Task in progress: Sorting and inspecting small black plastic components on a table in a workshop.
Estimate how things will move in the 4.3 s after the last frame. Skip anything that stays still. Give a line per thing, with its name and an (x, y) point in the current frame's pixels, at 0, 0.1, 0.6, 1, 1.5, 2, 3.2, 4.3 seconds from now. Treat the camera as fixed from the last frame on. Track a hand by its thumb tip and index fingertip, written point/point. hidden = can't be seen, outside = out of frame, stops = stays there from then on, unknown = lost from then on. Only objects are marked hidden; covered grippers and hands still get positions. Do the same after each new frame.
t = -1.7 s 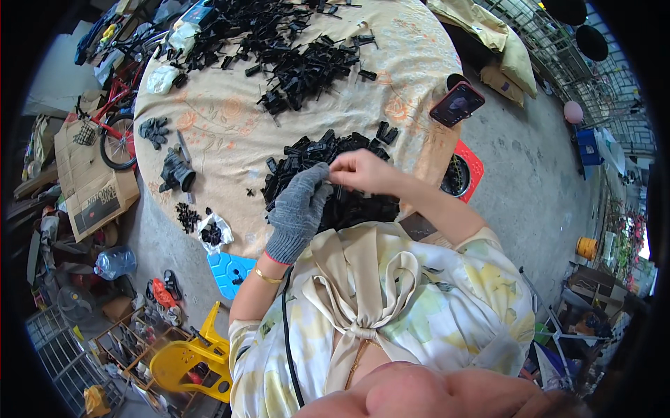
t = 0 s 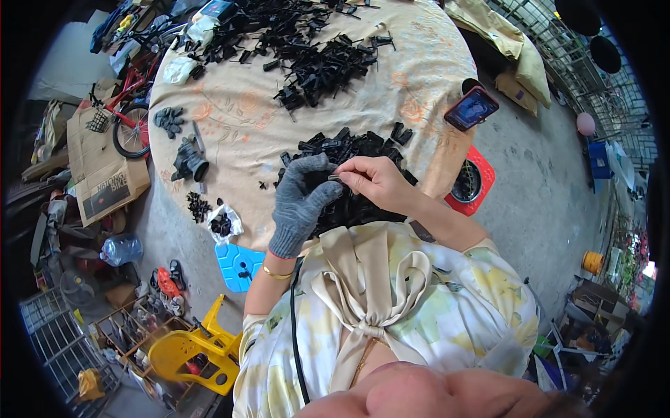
small metal trimming blade: (334, 177) (333, 181) (335, 178) (341, 175) (355, 174) (346, 175) (338, 182) hidden
black plastic component: (320, 177) (320, 181) (323, 185) (332, 182) (353, 193) (340, 184) (325, 191) hidden
left hand: (334, 188)/(322, 164) (335, 189)/(322, 167) (335, 193)/(326, 176) (338, 193)/(321, 158) (336, 210)/(333, 179) (337, 192)/(333, 181) (339, 192)/(329, 175) (306, 151)/(306, 126)
right hand: (344, 179)/(338, 179) (340, 182)/(334, 183) (338, 183)/(335, 183) (335, 196)/(340, 179) (357, 178)/(351, 174) (353, 176)/(345, 172) (340, 183)/(339, 193) (326, 147)/(325, 147)

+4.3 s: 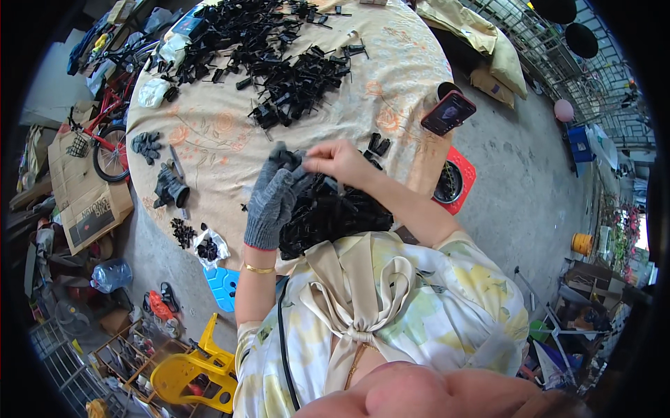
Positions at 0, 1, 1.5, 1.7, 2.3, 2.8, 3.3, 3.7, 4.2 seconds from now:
small metal trimming blade: hidden (313, 194) (324, 191) (337, 183) (329, 191) (321, 198) (320, 112) (312, 117) (325, 204)
black plastic component: (292, 162) (303, 199) (328, 196) (325, 195) (323, 203) (311, 209) hidden hidden hidden
black plastic component: hidden hidden hidden hidden hidden hidden hidden (285, 192) (314, 196)
left hand: (286, 174)/(285, 146) (318, 201)/(308, 187) (326, 206)/(312, 169) (326, 218)/(306, 178) (324, 211)/(317, 205) (318, 210)/(311, 195) (323, 211)/(320, 194) (298, 205)/(279, 178) (320, 211)/(314, 177)
right hand: (305, 167)/(305, 167) (317, 191)/(314, 197) (317, 205)/(320, 192) (333, 195)/(333, 187) (335, 194)/(330, 192) (327, 201)/(327, 204) (319, 116)/(325, 110) (313, 121)/(321, 121) (320, 219)/(332, 214)

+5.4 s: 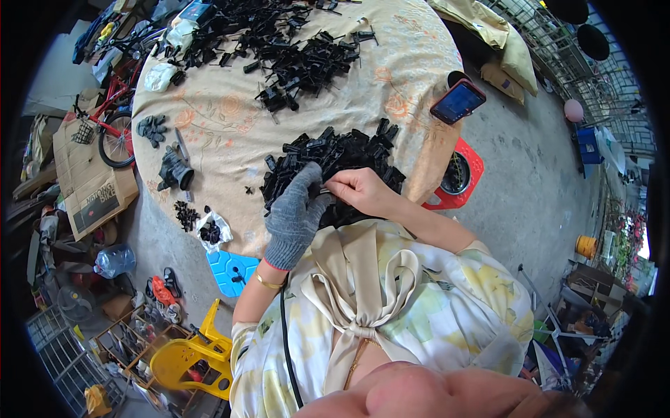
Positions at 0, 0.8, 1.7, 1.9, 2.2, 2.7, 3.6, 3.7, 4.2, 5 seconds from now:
small metal trimming blade: (325, 189) (337, 204) (317, 185) (308, 143) (300, 102) (304, 108) (316, 178) (312, 180) (316, 184) (343, 185)
black plastic component: (316, 190) (337, 218) (305, 194) (303, 192) hidden hidden hidden hidden hidden hidden
black plastic component: hidden hidden hidden hidden hidden hidden (302, 177) (299, 179) (305, 191) (338, 207)
left hand: (323, 196)/(313, 169) (332, 228)/(330, 211) (319, 195)/(309, 180) (313, 194)/(305, 180) (320, 202)/(311, 170) (285, 186)/(276, 164) (315, 190)/(301, 161) (317, 190)/(303, 163) (321, 195)/(310, 178) (318, 229)/(332, 196)
right hand: (328, 191)/(328, 195) (339, 215)/(328, 205) (322, 183)/(322, 191) (315, 188)/(319, 193) (296, 111)/(307, 102) (311, 109)/(310, 104) (324, 179)/(318, 176) (322, 179)/(317, 179) (320, 184)/(318, 187) (339, 196)/(337, 192)

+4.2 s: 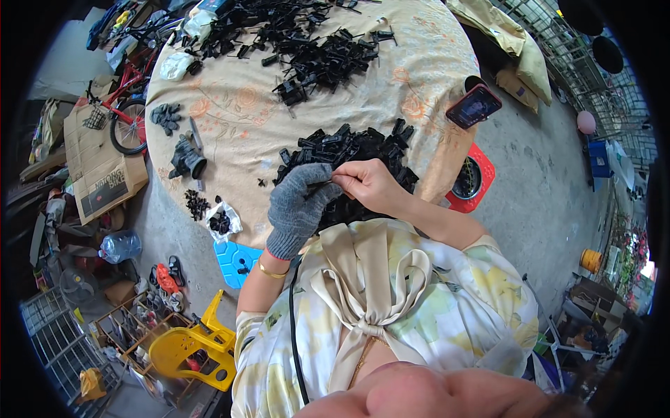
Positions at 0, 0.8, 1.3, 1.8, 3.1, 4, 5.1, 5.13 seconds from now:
small metal trimming blade: (330, 180) (357, 182) (343, 174) (334, 179) (322, 179) (322, 170) (348, 187) (347, 186)
black plastic component: (318, 186) (351, 204) (338, 183) (322, 189) hidden hidden hidden hidden
black plastic component: hidden hidden hidden hidden (310, 179) (313, 172) (349, 187) (348, 186)
left hand: (334, 191)/(324, 174) (331, 224)/(346, 193) (342, 191)/(334, 185) (332, 188)/(322, 173) (292, 176)/(317, 152) (325, 178)/(313, 157) (330, 190)/(333, 162) (334, 193)/(335, 163)
right hand: (334, 180)/(331, 183) (353, 193)/(351, 189) (349, 180)/(345, 177) (338, 179)/(336, 184) (333, 181)/(319, 168) (330, 169)/(328, 173) (341, 199)/(345, 182) (339, 199)/(344, 181)

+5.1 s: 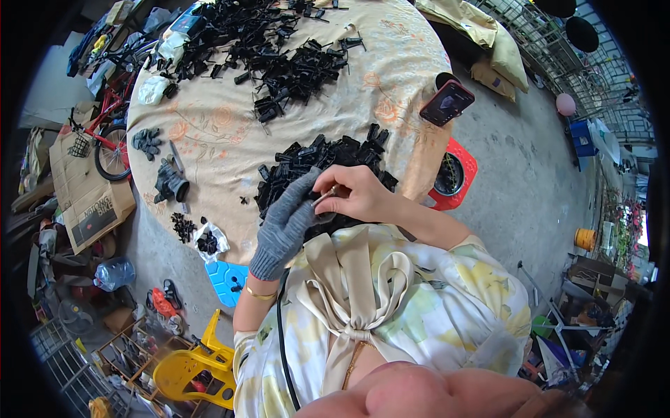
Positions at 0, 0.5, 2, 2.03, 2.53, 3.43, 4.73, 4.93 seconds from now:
small metal trimming blade: (325, 196) (315, 190) hidden hidden hidden (308, 183) (324, 183) (315, 184)
black plastic component: (326, 196) (305, 189) hidden hidden hidden hidden hidden hidden
black plastic component: hidden hidden (282, 170) (286, 174) (308, 196) (298, 183) (315, 200) (305, 192)
left hand: (312, 205)/(311, 175) (317, 197)/(310, 173) (280, 187)/(272, 162) (282, 188)/(279, 163) (300, 213)/(299, 175) (314, 190)/(298, 165) (322, 206)/(312, 175) (319, 200)/(307, 178)
right hand: (318, 210)/(321, 193) (319, 189)/(315, 193) (302, 159)/(285, 150) (305, 167)/(287, 159) (324, 185)/(304, 181) (316, 180)/(315, 184) (314, 195)/(320, 188) (318, 186)/(320, 188)

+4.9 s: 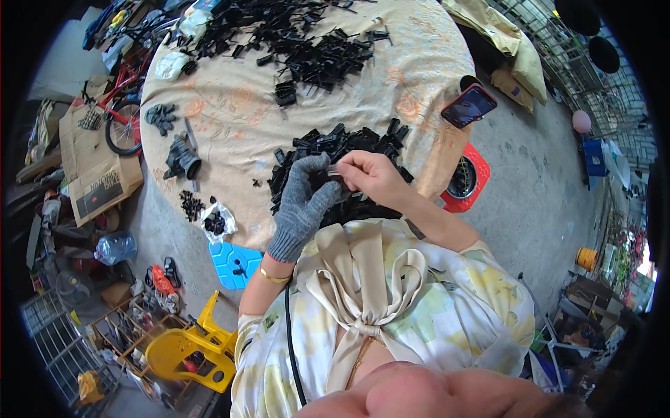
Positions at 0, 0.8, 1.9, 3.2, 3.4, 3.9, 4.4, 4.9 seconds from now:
small metal trimming blade: (334, 172) (310, 131) (296, 113) (318, 170) (322, 176) (339, 185) (330, 174) (328, 178)
black plastic component: hidden hidden hidden (308, 178) (314, 183) (323, 184) (320, 177) (317, 181)
left hand: (337, 189)/(327, 166) (320, 190)/(310, 163) (281, 168)/(278, 152) (320, 180)/(310, 161) (320, 184)/(315, 166) (310, 180)/(315, 156) (335, 187)/(325, 158) (332, 186)/(323, 169)
right hand: (337, 174)/(338, 176) (309, 142)/(309, 130) (303, 112)/(303, 108) (323, 170)/(323, 176) (324, 173)/(323, 180) (334, 195)/(337, 185) (334, 177)/(331, 174) (332, 178)/(332, 184)

